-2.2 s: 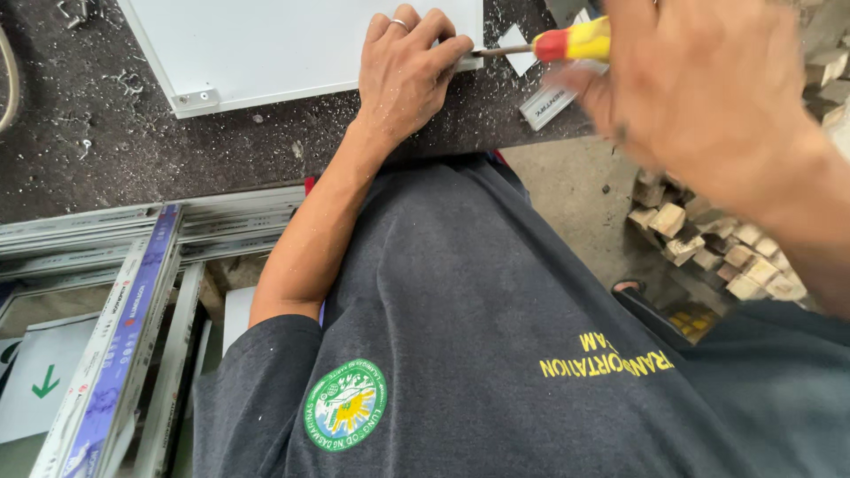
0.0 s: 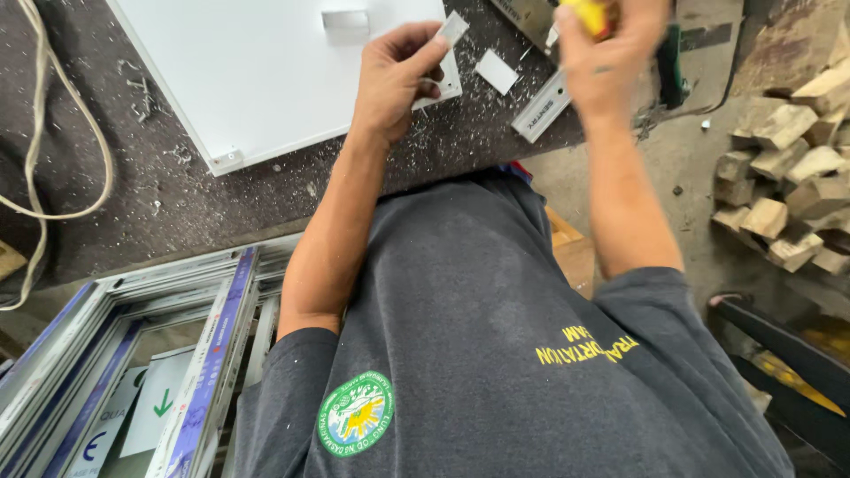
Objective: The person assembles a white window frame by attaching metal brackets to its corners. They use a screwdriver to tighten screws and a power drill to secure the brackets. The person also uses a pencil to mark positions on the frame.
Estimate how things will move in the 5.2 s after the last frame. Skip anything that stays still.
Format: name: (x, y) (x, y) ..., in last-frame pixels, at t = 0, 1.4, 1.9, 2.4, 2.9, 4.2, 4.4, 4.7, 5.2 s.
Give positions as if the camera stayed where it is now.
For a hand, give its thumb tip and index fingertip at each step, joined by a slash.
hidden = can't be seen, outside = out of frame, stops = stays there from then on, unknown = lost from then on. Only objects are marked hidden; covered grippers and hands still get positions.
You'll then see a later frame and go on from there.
red and yellow screwdriver: (584, 16) outside (491, 67) (476, 62) outside outside outside outside outside
small metal bracket with hole: (450, 31) (408, 44) (359, 31) (357, 27) (375, 21) (410, 7) (412, 3) outside outside
left hand: (446, 43)/(449, 33) (412, 48)/(408, 41) (367, 41)/(353, 24) (364, 48)/(350, 27) (378, 37)/(367, 19) (414, 19)/outside (414, 14)/outside (414, 8)/outside (430, 12)/outside
right hand: (551, 18)/outside (538, 24)/outside (556, 79)/(539, 59) (529, 58)/(517, 46) (483, 22)/outside outside outside outside outside

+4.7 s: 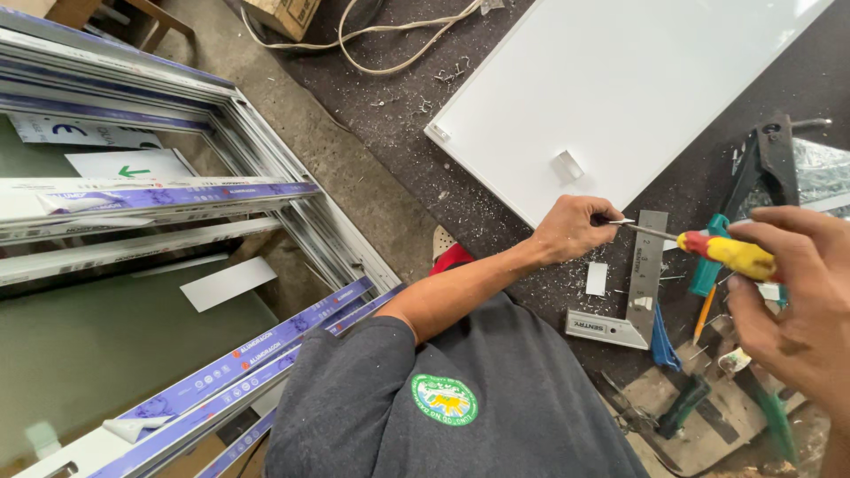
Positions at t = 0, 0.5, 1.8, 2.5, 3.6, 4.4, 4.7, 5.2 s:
red and yellow screwdriver: (695, 243) (710, 249) (673, 246) (682, 238) stops
small metal bracket with hole: (619, 222) (623, 232) (620, 248) (633, 268) (615, 253) (594, 246) (564, 233) (560, 237)
small metal angle bracket: (567, 166) (567, 166) (567, 166) (567, 166) (578, 165) (576, 226) (570, 223) (566, 228)
left hand: (615, 229)/(622, 221) (618, 240)/(623, 233) (618, 256)/(627, 243) (613, 271)/(632, 261) (558, 172)/(565, 156) (551, 232)/(565, 221) stops
right hand: (736, 262)/(764, 224) (740, 253)/(776, 220) (645, 273)/(660, 272) (632, 265)/(644, 265) (620, 260)/(626, 260) (600, 254)/(608, 251) (581, 242)/(585, 238) (577, 242)/(581, 234)

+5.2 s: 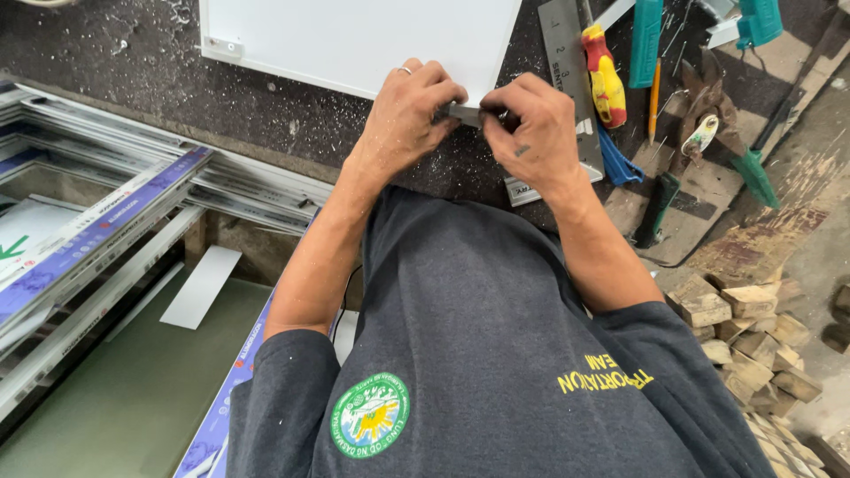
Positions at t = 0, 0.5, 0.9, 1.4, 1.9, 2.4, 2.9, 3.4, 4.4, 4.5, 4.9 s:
small metal bracket with hole: (466, 116) (471, 111) (477, 114) (488, 118) (494, 122) (492, 118) (494, 117) (498, 122) (493, 117) stops
small metal angle bracket: (460, 113) (466, 108) (474, 104) hidden hidden hidden hidden hidden hidden hidden hidden
left hand: (459, 119)/(461, 98) (456, 119)/(464, 95) (465, 109)/(469, 94) (465, 110)/(456, 107) (477, 112)/(471, 110) (477, 104)/(474, 101) (479, 101)/(476, 100) (484, 106)/(481, 104) (477, 96)/(481, 95) (478, 95)/(482, 96) (482, 91)/(483, 91)
right hand: (487, 112)/(486, 102) (488, 130)/(494, 91) (480, 129)/(491, 99) (482, 127)/(494, 99) (485, 131)/(499, 102) (492, 129)/(508, 92) (502, 122)/(512, 98) (497, 126)/(507, 106) stops

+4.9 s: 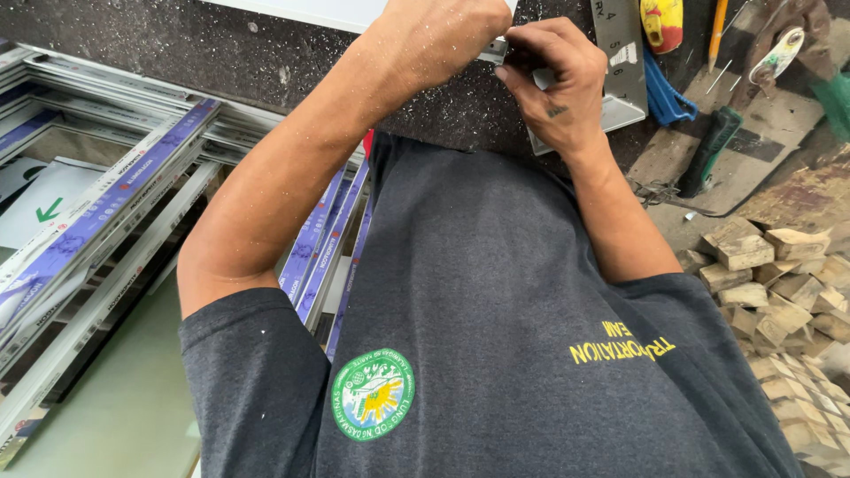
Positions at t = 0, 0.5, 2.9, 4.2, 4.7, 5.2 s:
small metal bracket with hole: (493, 52) (492, 51) hidden (482, 49) (486, 48) (469, 49)
right hand: (496, 66)/(509, 33) (493, 63)/(509, 33) (505, 64)/(512, 43) (501, 45)/(511, 41) (516, 45)/(525, 42) (489, 46)/(496, 35)

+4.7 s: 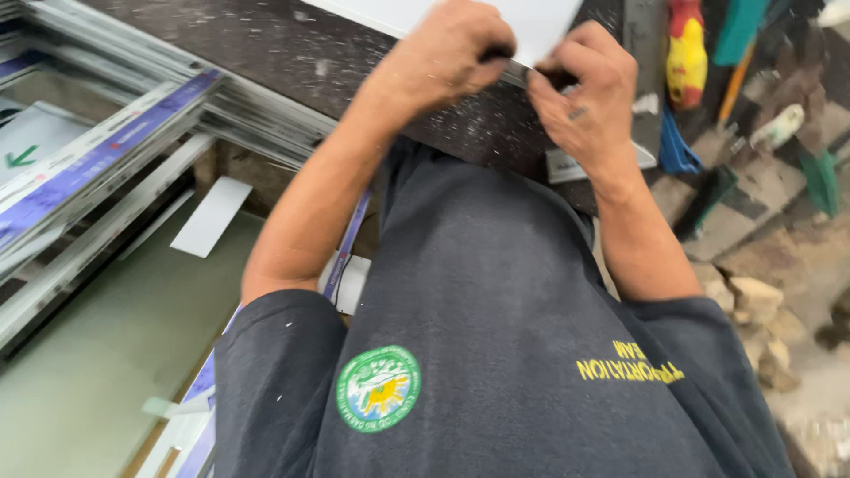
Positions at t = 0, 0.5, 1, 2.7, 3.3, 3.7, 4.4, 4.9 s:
small metal bracket with hole: (514, 74) (496, 72) (556, 70) (574, 76) (572, 72) (563, 70) (556, 66) (565, 60)
orange pencil: (734, 84) (734, 84) (734, 84) hidden (607, 88) (584, 87) (570, 96) (565, 94)
left hand: (507, 67)/(510, 51) (488, 69)/(489, 53) (542, 61)/(549, 49) (552, 70)/(569, 57) (554, 69)/(572, 55) (550, 67)/(564, 54) (548, 61)/(557, 52) (550, 54)/(559, 42)
right hand: (543, 75)/(552, 73) (517, 73)/(526, 63) (573, 73)/(584, 65) unknown

